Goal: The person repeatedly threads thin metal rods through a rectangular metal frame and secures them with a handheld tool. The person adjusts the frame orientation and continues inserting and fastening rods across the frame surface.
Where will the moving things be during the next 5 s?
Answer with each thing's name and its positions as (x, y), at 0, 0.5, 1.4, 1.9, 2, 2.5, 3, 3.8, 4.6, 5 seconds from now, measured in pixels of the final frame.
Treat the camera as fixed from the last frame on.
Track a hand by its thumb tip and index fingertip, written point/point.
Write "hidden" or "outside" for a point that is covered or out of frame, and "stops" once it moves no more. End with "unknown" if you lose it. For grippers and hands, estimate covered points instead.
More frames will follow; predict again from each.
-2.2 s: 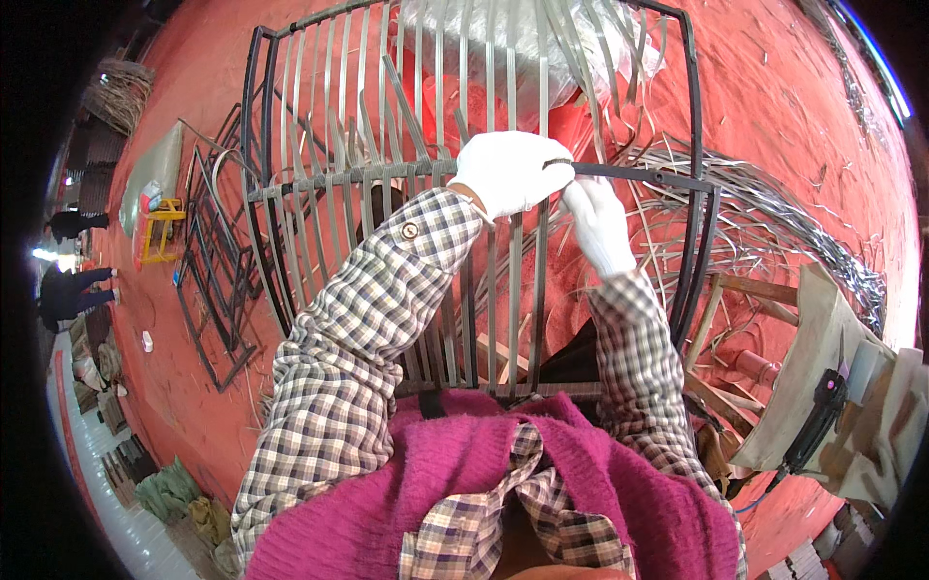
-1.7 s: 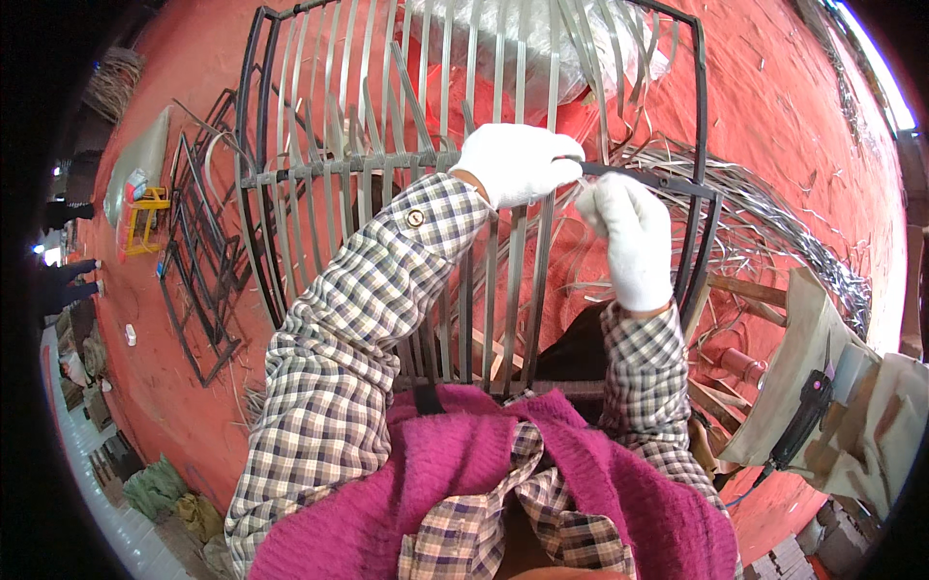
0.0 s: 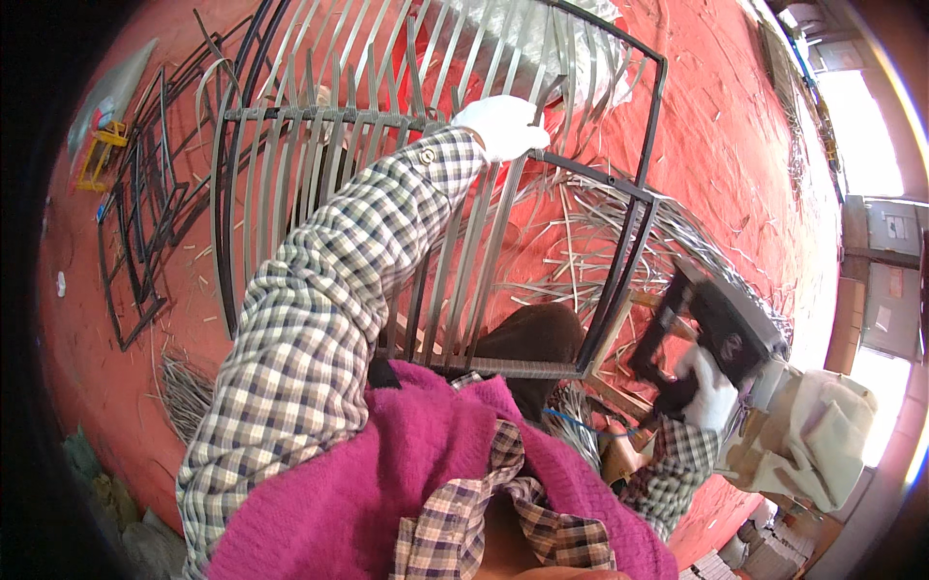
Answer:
black metal frame with gray strips: (428, 130) (429, 131) (441, 126) (440, 135) (441, 145) (434, 181) (460, 206) (462, 218) (460, 211) (472, 219)
black pneumatic staple gun: (711, 331) (604, 200) (716, 311) (730, 379) (732, 378) (791, 421) stops
thin gray strip: (504, 210) (506, 203) (507, 214) (527, 258) (536, 268) (555, 299) stops
thin gray strip: hidden hidden hidden hidden hidden hidden (674, 35) hidden (757, 16) (780, 21)
left hand: (546, 139)/(526, 141) (551, 141)/(533, 140) (554, 151)/(514, 155) (588, 188)/(537, 180) (594, 201)/(542, 190) (745, 22)/outside outside unknown
right hand: (688, 364)/(687, 357) (603, 236)/(609, 235) (699, 313)/(709, 300) (725, 377)/(736, 376) (736, 359)/(750, 355) (598, 242)/(619, 229) outside/(674, 3) unknown

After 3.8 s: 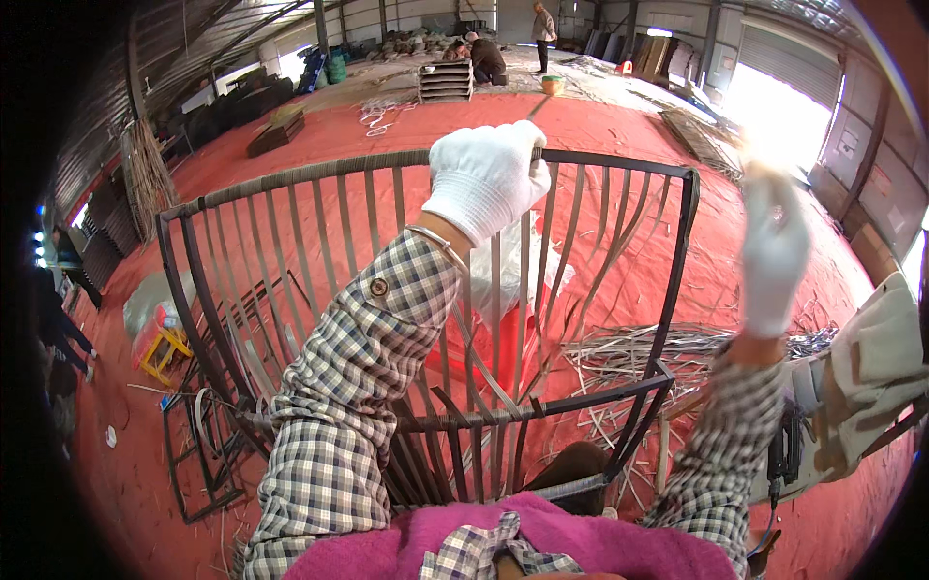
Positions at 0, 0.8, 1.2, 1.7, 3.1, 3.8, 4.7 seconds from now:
thin gray strip: (559, 154) (554, 215) (560, 211) (551, 205) (547, 187) (561, 198) (557, 196)
right hand: (716, 176)/(716, 158) (607, 163)/(574, 167) (591, 136)/(563, 156) (652, 244)/(645, 235) (541, 206)/(543, 180) (598, 137)/(566, 147) (600, 124)/(588, 124)

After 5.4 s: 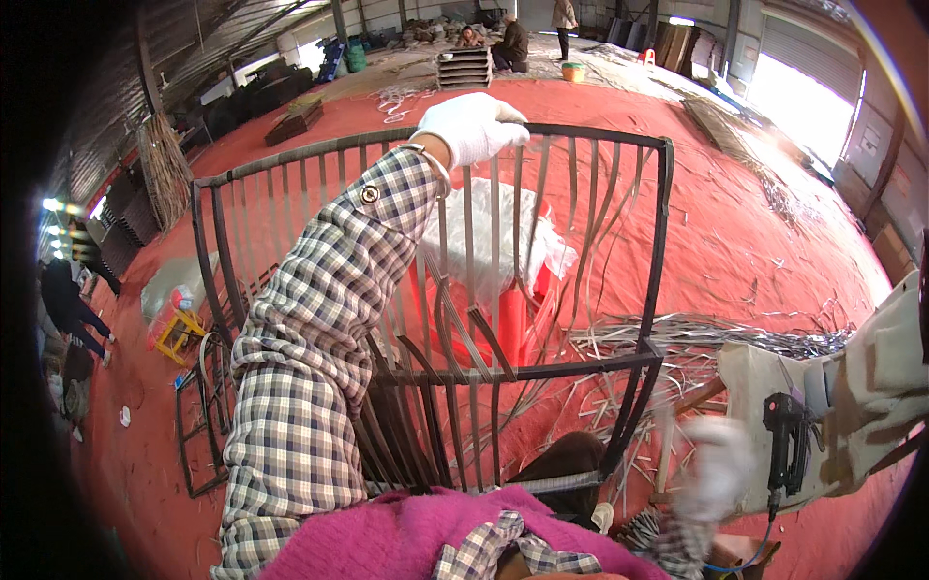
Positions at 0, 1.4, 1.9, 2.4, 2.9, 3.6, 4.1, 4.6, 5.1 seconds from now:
black metal frame with gray strips: (443, 377) (433, 387) (437, 357) (437, 357) (437, 357) (438, 381) (434, 325) (442, 335) (440, 394)
thin gray strip: (540, 203) (513, 404) (508, 426) (506, 396) (514, 418) (515, 444) (507, 412) (509, 461) (532, 465)
left hand: (516, 138)/(508, 128) (449, 200)/(441, 194) (520, 354)/(514, 349) (522, 462)/(516, 457) (539, 491)/(538, 484) (500, 525)/(507, 506) (519, 520)/(511, 513) (517, 427)/(512, 412) (518, 531)/(533, 508)
right hand: (688, 453)/(689, 443) (528, 484)/(518, 489) (515, 492)/(507, 497) (538, 533)/(535, 517) (513, 505)/(508, 497) (514, 534)/(510, 538) (546, 496)/(538, 493) (549, 502)/(558, 511) outside

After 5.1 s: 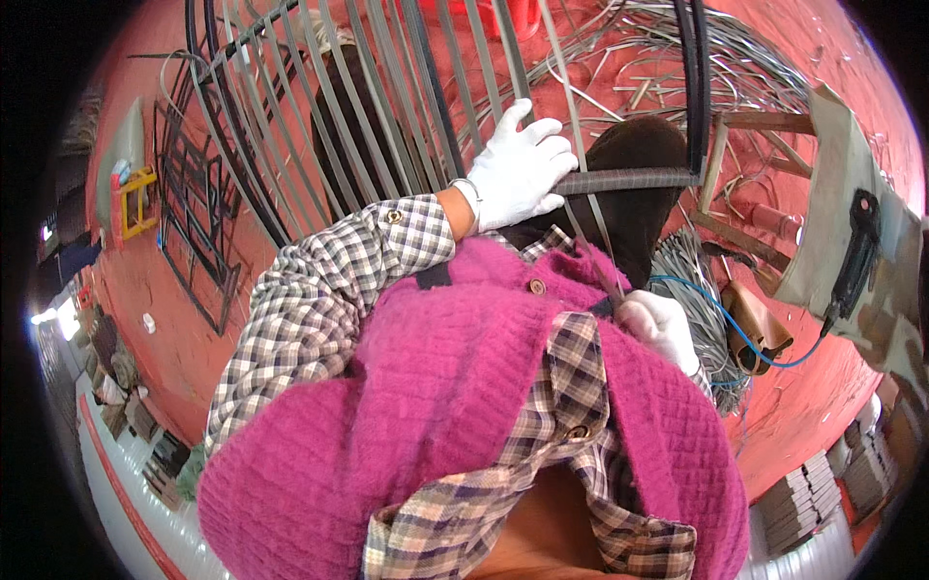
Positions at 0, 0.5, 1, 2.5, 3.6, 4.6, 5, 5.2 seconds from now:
black metal frame with gray strips: (428, 29) outside outside (422, 22) outside outside stops
thin gray strip: (569, 101) (577, 70) (572, 89) (536, 78) (535, 17) stops
left hand: (556, 197)/(573, 164) (593, 205)/(592, 193) (593, 262)/(596, 253) (540, 196)/(554, 156) outside outside outside outside
right hand: (631, 304)/(624, 320) (643, 377)/(615, 368) (583, 222)/(569, 207) (554, 238)/(550, 259) (560, 189)/(564, 187) outside outside outside

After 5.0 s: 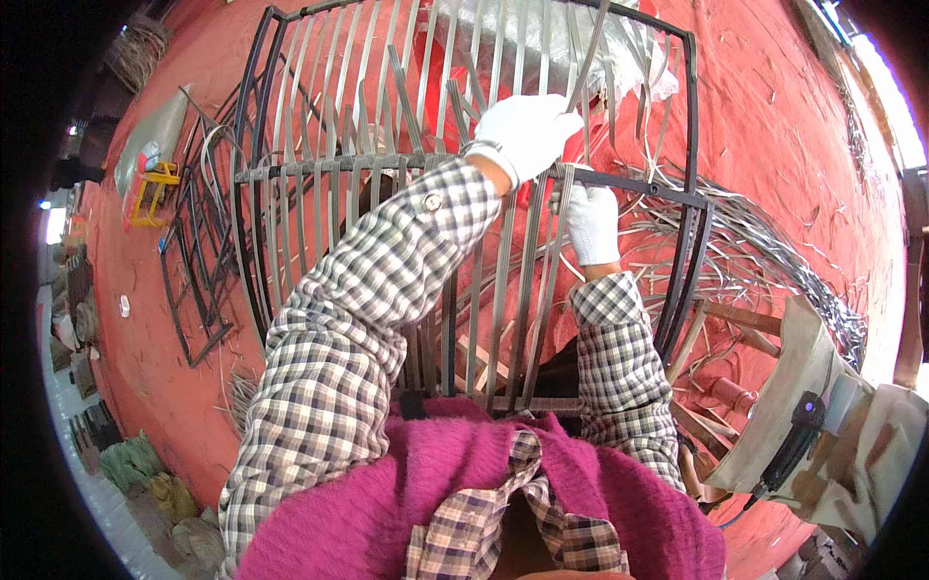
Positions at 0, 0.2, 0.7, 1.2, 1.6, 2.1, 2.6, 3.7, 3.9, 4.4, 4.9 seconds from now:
thin gray strip: (559, 232) (560, 233) (559, 239) (561, 249) (559, 248) (557, 253) (558, 247) (559, 244) (561, 242) (570, 244) (565, 230)
left hand: (578, 144)/(565, 132) (578, 173)/(572, 135) (577, 177)/(571, 175) (585, 188)/(578, 161) (586, 183)/(574, 176) (585, 182)/(574, 178) (595, 193)/(589, 171) (597, 184)/(584, 177) (595, 177)/(581, 175) (602, 184)/(600, 167) (601, 148)/(572, 145)
right hand: (565, 180)/(555, 172) (572, 189)/(566, 183) (608, 215)/(593, 245) (583, 88)/(578, 102) (611, 209)/(605, 193) (639, 196)/(617, 211) (585, 116)/(582, 125) (603, 221)/(607, 209) (600, 223)/(589, 227) (602, 242)/(593, 254) (744, 250)/(741, 230)

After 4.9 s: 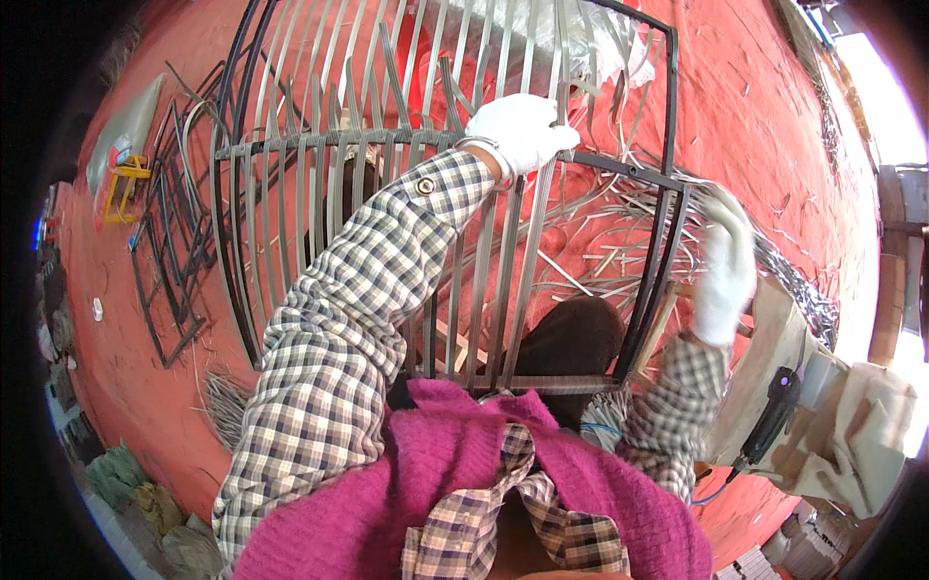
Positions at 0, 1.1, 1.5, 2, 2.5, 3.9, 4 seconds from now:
black metal frame with gray strips: (443, 142) (433, 133) (436, 133) (440, 135) (441, 128) (502, 87) (500, 82)
black pneumatic staple gun: (771, 413) (761, 335) (663, 213) (666, 212) (663, 203) (765, 355) (765, 355)
thin gray strip: (537, 217) (546, 206) (556, 214) (557, 218) (551, 216) hidden hidden
left hand: (573, 138)/(544, 135) (579, 132)/(555, 127) (581, 135)/(564, 131) (583, 133)/(567, 131) (590, 124)/(568, 119) (295, 116)/(280, 124) (305, 113)/(283, 115)
right hand: (712, 237)/(710, 219) (757, 363)/(752, 358) (649, 236)/(651, 249) (647, 235)/(648, 239) (646, 220)/(649, 210) (605, 301)/(611, 285) (598, 298)/(601, 286)

